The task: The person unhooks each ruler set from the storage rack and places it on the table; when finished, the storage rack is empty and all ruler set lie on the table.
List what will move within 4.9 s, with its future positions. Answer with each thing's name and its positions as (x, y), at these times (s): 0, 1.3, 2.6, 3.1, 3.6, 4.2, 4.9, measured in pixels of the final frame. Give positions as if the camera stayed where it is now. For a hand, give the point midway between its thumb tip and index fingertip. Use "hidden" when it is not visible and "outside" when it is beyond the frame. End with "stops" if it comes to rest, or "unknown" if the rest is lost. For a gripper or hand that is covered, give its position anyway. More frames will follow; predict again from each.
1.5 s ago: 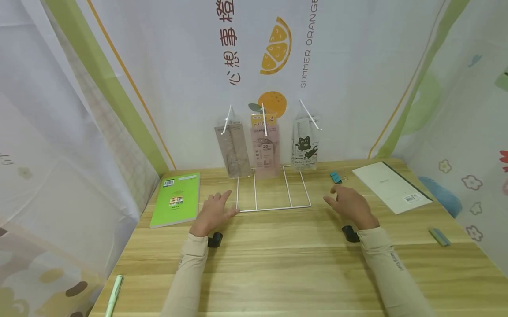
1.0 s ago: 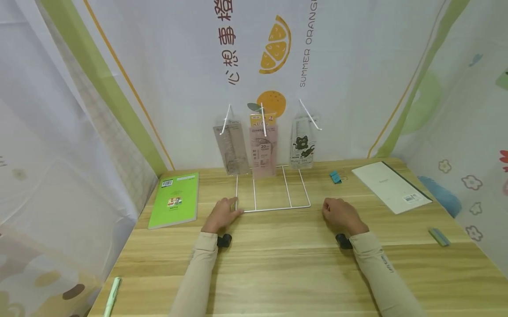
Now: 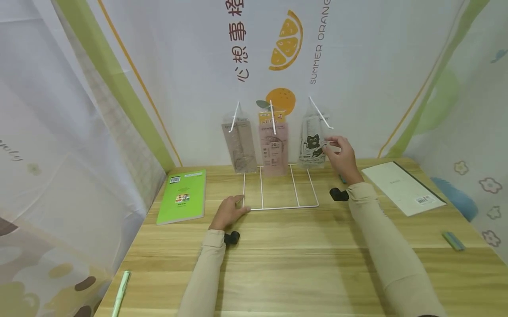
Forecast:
black cat ruler set: (313, 143) (320, 162) (338, 204) (359, 249) (358, 252) stops
right hand: (325, 143) (331, 152) (345, 188) (359, 227) (360, 234) (341, 180) (320, 135)

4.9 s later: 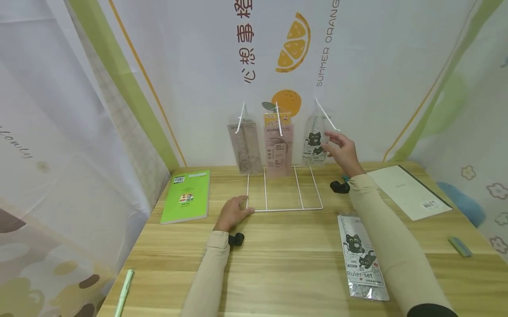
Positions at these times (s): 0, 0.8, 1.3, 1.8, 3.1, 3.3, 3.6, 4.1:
black cat ruler set: (316, 141) (320, 154) (331, 168) (339, 178) (331, 253) stops
right hand: (325, 137) (328, 140) (338, 155) (346, 165) (329, 233) (328, 235) (329, 235) (328, 220)

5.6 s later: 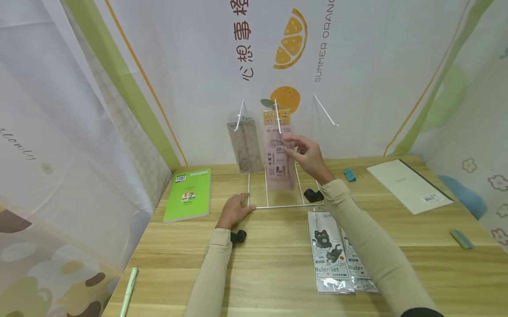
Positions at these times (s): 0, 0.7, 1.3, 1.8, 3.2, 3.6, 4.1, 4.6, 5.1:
pink ruler set: (279, 158) (283, 177) (289, 188) (296, 238) (296, 254) stops
yellow duck ruler set: (276, 118) (276, 118) (276, 118) (276, 118) (276, 118) (276, 118) (272, 136) (271, 138) (273, 149)
right hand: (286, 145) (291, 161) (297, 170) (298, 213) (296, 224) (293, 171) (281, 132) (280, 129) (282, 136)

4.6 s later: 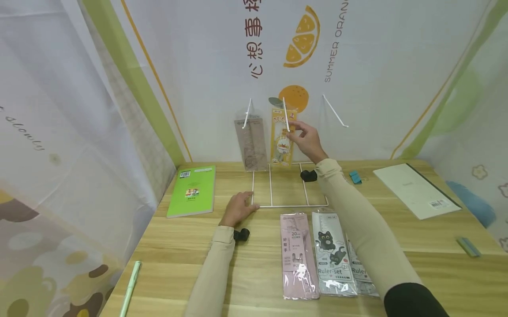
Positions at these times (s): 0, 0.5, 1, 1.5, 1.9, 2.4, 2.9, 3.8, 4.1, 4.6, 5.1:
yellow duck ruler set: (283, 137) (285, 149) (289, 160) (293, 174) (294, 178) (289, 209) (275, 252) (266, 256) stops
right hand: (287, 128) (290, 136) (294, 149) (298, 160) (301, 162) (294, 190) (277, 229) (276, 223) (317, 194) (326, 199) (325, 200)

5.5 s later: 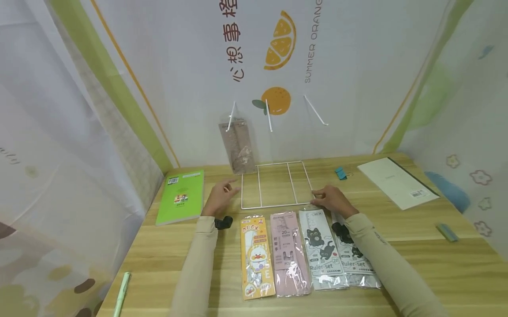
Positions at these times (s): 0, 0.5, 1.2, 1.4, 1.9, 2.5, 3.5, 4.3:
translucent gray-mauve ruler set: (237, 146) (237, 147) (240, 146) (242, 152) (237, 167) (229, 177) (223, 229) (220, 262)
left hand: (238, 184) (230, 146) (233, 142) (233, 143) (225, 154) (220, 160) (216, 209) (216, 240)

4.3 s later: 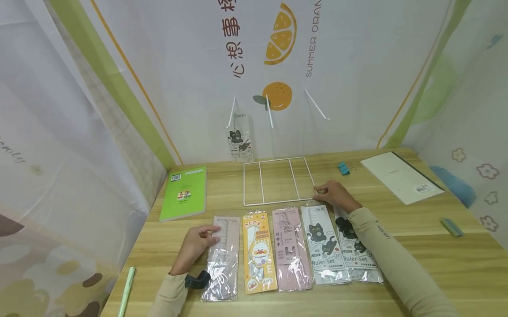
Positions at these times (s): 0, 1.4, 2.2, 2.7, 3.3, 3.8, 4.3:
black cat ruler set: (239, 139) (239, 139) (250, 138) (243, 152) (228, 168) (216, 185) (206, 219)
left hand: (218, 237) (226, 144) (235, 135) (229, 143) (224, 154) (217, 159) (199, 200)

